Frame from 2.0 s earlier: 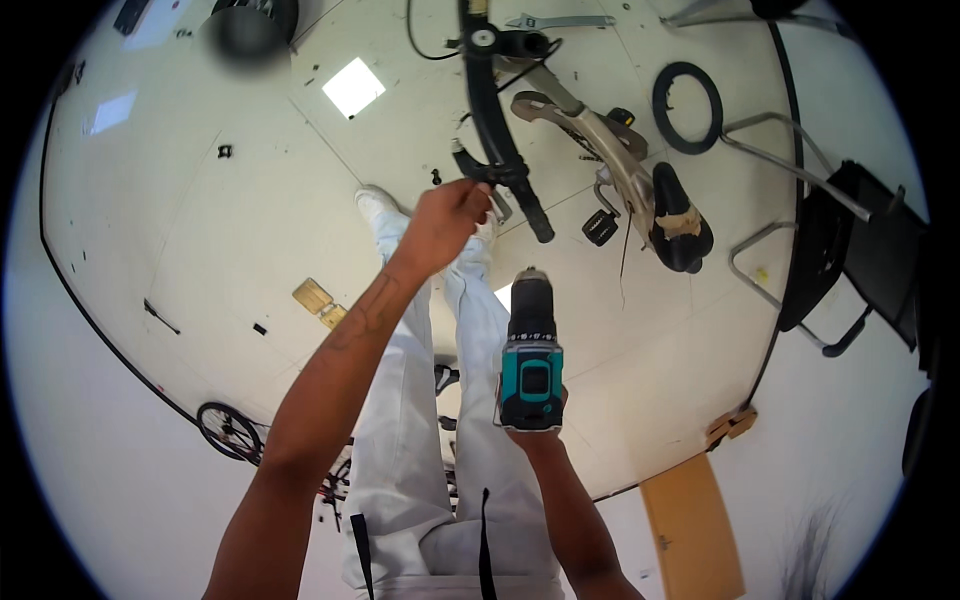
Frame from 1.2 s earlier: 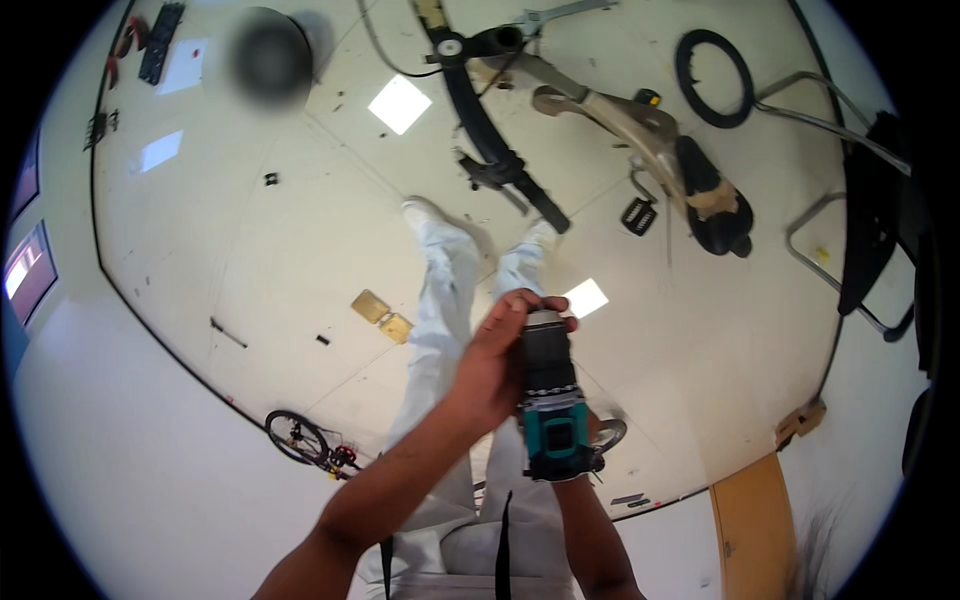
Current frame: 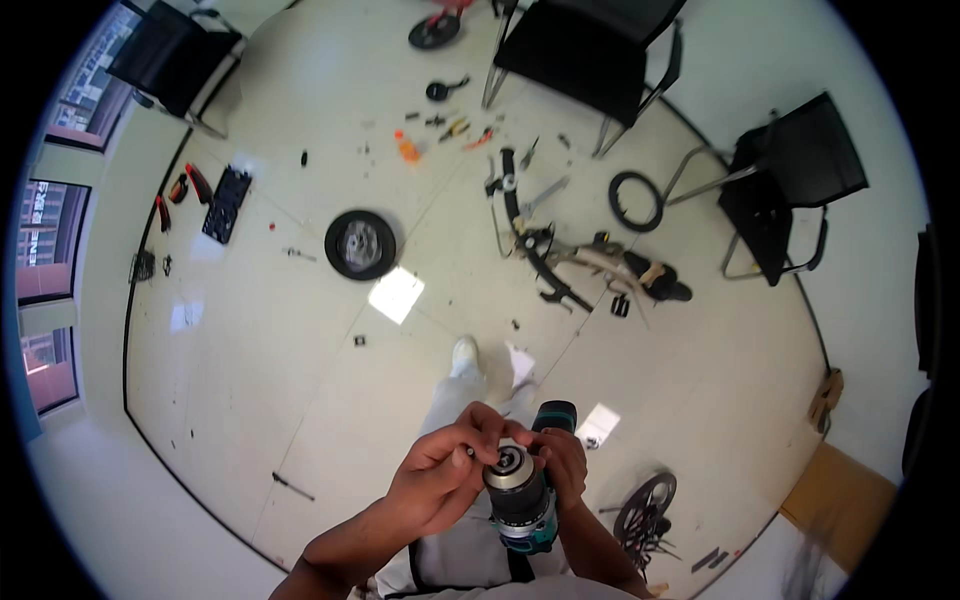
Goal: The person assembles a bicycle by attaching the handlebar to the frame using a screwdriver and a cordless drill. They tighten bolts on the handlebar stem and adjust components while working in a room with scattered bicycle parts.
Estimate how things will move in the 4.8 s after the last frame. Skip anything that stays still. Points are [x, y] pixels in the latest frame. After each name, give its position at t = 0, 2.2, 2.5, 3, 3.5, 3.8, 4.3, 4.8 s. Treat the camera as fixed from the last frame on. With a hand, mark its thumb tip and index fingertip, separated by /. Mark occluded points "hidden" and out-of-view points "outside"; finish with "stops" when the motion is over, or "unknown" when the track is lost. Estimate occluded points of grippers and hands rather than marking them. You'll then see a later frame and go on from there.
teal cordless drill: [528, 495] outside outside outside outside outside outside outside
small metal driver bit: [474, 453] hidden hidden hidden hidden hidden outside outside
right hand: [530, 460]/[538, 448] outside outside outside outside outside outside outside

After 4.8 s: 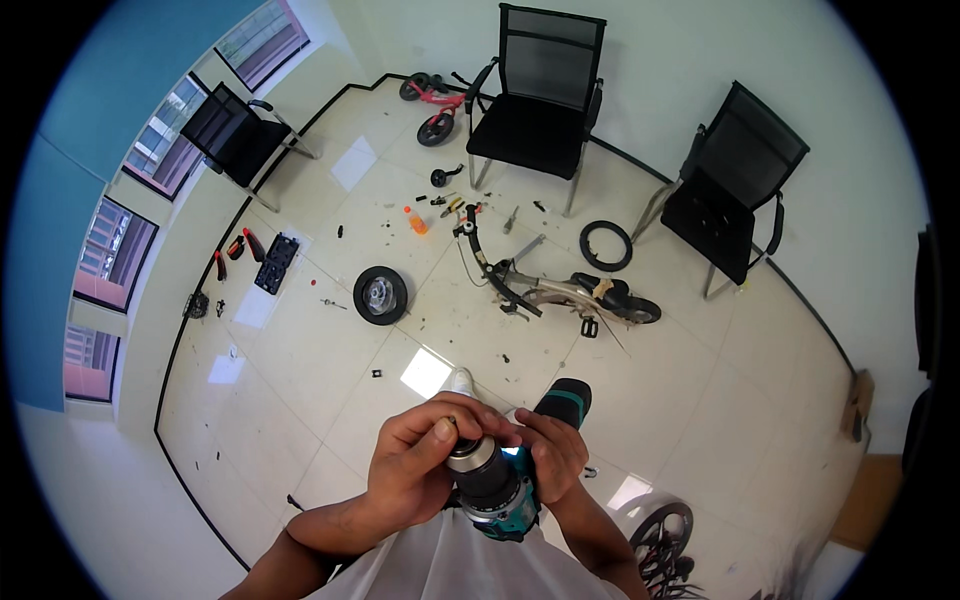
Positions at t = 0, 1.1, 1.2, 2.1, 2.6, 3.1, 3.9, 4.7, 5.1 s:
teal cordless drill: [504, 489] [506, 493] [506, 492] [499, 495] [501, 490] [500, 486] [503, 487] [493, 460] [493, 469]
small metal driver bit: [453, 424] [458, 442] [459, 442] [455, 455] [463, 450] [462, 441] [470, 436] [467, 401] [466, 391]
left hand: [446, 424]/[470, 442] [447, 444]/[481, 457] [447, 445]/[479, 457] [444, 456]/[477, 468] [453, 448]/[483, 467] [452, 440]/[479, 458] [456, 429]/[486, 444] [448, 365]/[469, 379] [459, 384]/[482, 392]
right hand: [519, 445]/[535, 432] [521, 449]/[526, 438] [522, 446]/[527, 437] [515, 449]/[517, 437] [505, 441]/[519, 440] [513, 443]/[517, 434] [517, 440]/[520, 427] [505, 462]/[514, 410] [508, 472]/[518, 432]

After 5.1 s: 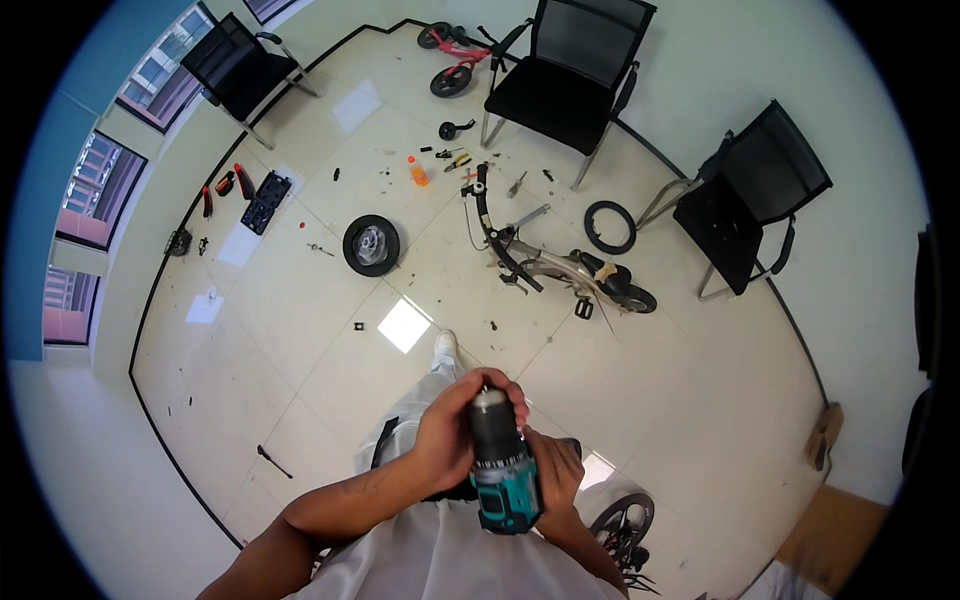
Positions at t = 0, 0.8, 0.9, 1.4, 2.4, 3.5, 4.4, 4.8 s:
teal cordless drill: [504, 472] [501, 481] [503, 480] [505, 483] [517, 512] [522, 519] [519, 506] [508, 498]
small metal driver bit: [486, 388] [464, 397] [465, 396] [471, 392] [474, 437] [488, 458] [486, 420] [465, 402]
left hand: [479, 380]/[503, 391] [454, 390]/[476, 394] [450, 389]/[476, 395] [455, 393]/[483, 394] [460, 430]/[471, 435] [463, 438]/[480, 446] [522, 503]/[542, 405] [511, 503]/[535, 413]
right hand: [515, 472]/[531, 433] [526, 461]/[527, 431] [528, 470]/[527, 437] [524, 475]/[531, 438] [541, 467]/[538, 451] [537, 465]/[548, 455] [523, 459]/[547, 431] [520, 443]/[523, 416]

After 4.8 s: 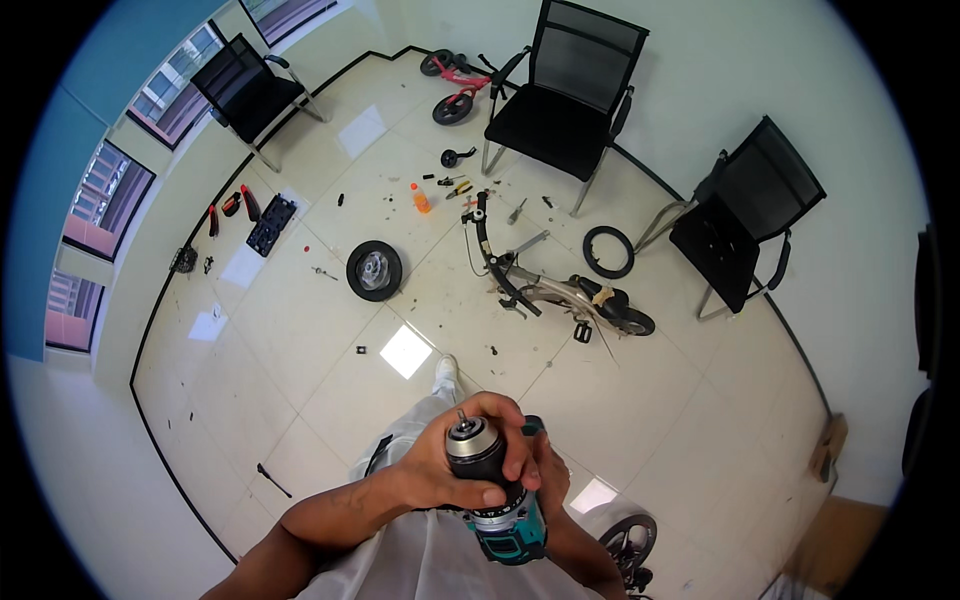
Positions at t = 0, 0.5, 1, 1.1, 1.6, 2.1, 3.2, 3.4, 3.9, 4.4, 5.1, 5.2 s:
teal cordless drill: [501, 505] [466, 456] [457, 408] [466, 387] [513, 372] [516, 375] [518, 351] [518, 357] [506, 348] [505, 349] [519, 348] [520, 346]
small metal driver bit: [462, 417] [402, 362] [443, 369] [462, 360] [516, 331] [524, 333] [528, 320] [530, 326] [525, 321] stops
left hand: [501, 504]/[523, 420] [434, 440]/[468, 342] [464, 358]/[493, 338] [479, 338]/[498, 336] [509, 315]/[510, 305] [515, 316]/[522, 310] [518, 318]/[523, 315] [517, 319]/[520, 317] [515, 318]/[517, 316] [514, 318]/[516, 315] [518, 319]/[522, 314] [520, 318]/[525, 312]
right hand: [515, 456]/[518, 430] [477, 411]/[470, 389] [446, 421]/[481, 389] [453, 401]/[491, 381] [506, 361]/[512, 361] [504, 369]/[507, 368] [501, 352]/[506, 347] [501, 355]/[508, 349] [504, 351]/[525, 338] [506, 353]/[530, 337] [499, 342]/[506, 341] [501, 339]/[516, 338]

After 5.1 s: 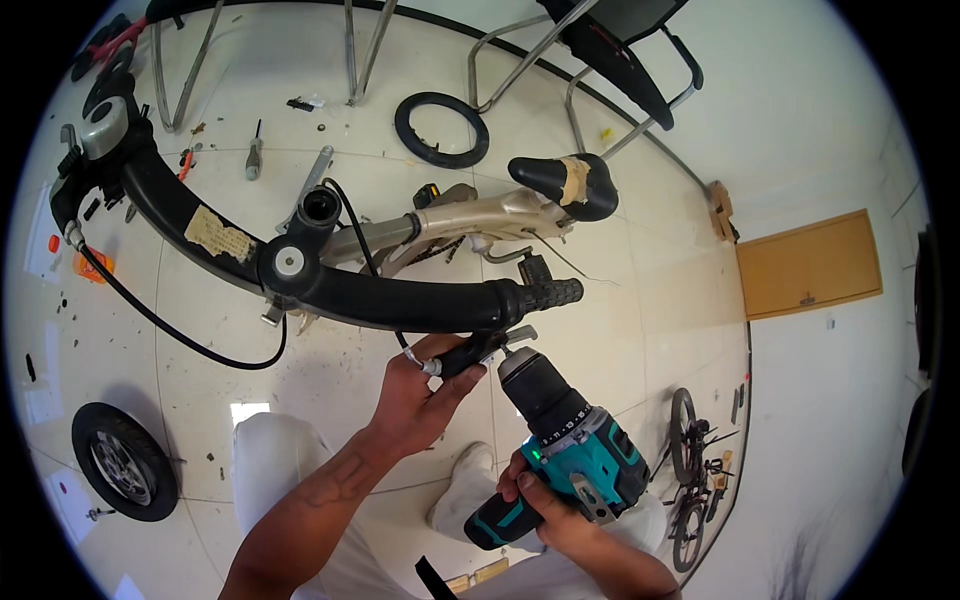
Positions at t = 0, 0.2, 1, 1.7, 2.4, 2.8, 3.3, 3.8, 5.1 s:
teal cordless drill: [578, 446] [583, 442] [571, 467] [580, 480] [579, 487] [574, 499] [605, 488] [668, 444] [493, 348]
silver brake lever: [518, 334] [520, 327] [516, 332] [508, 337] [473, 350] [444, 363] [439, 361] [450, 367] [389, 423]
small metal driver bit: [506, 349] [512, 346] [503, 354] [509, 375] [470, 397] [445, 400] [476, 393] [608, 347] [397, 331]
left hand: [479, 374]/[473, 350] [485, 368]/[478, 343] [478, 371]/[473, 355] [476, 371]/[469, 345] [465, 383]/[464, 352] [455, 387]/[460, 358] [450, 382]/[460, 357] [459, 387]/[470, 362] [420, 430]/[401, 387]
right hand: [515, 482]/[511, 453] [523, 477]/[524, 425] [502, 486]/[502, 480] [509, 505]/[509, 496] [502, 515]/[498, 500] [484, 540]/[477, 516] [508, 523]/[504, 492] [602, 476]/[612, 435] [446, 376]/[432, 351]

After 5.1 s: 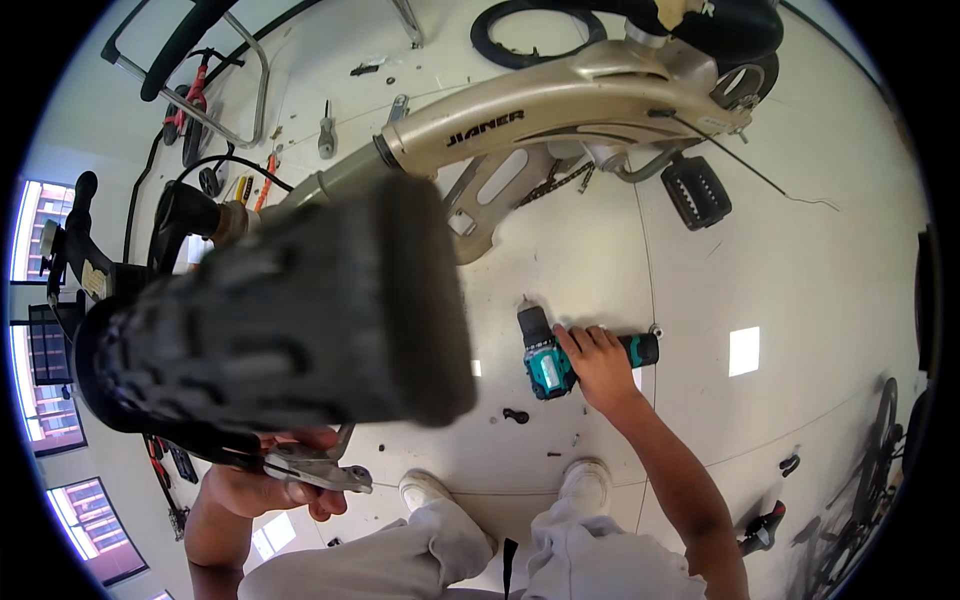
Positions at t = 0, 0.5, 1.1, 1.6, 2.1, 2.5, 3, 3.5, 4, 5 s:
teal cordless drill: [562, 360] hidden hidden [485, 440] stops
black bicycle handlebar: [127, 292] [127, 292] [127, 292] [127, 292] [127, 292] [98, 322] [103, 314] [154, 281] [178, 267] [75, 334]
silver brake lever: [319, 469] [395, 412] [395, 412] [395, 412] [395, 412] [427, 398] [428, 410] [416, 413] [366, 427] hidden
left hand: [313, 501]/[318, 428] [310, 425]/[320, 408] [381, 445]/[383, 430] [450, 396]/[445, 384] [313, 403]/[258, 405] [264, 456]/[260, 358] [259, 447]/[268, 368] [290, 397]/[304, 344] [161, 396]/[160, 381] [109, 451]/[80, 437]
right hand: [588, 360]/[564, 326] [422, 269]/[403, 260] [382, 204]/[375, 192] [485, 367]/[474, 355] [387, 426]/[389, 357] [378, 458]/[378, 400] [406, 451]/[404, 397] [436, 426]/[456, 359] [736, 81]/outside unknown

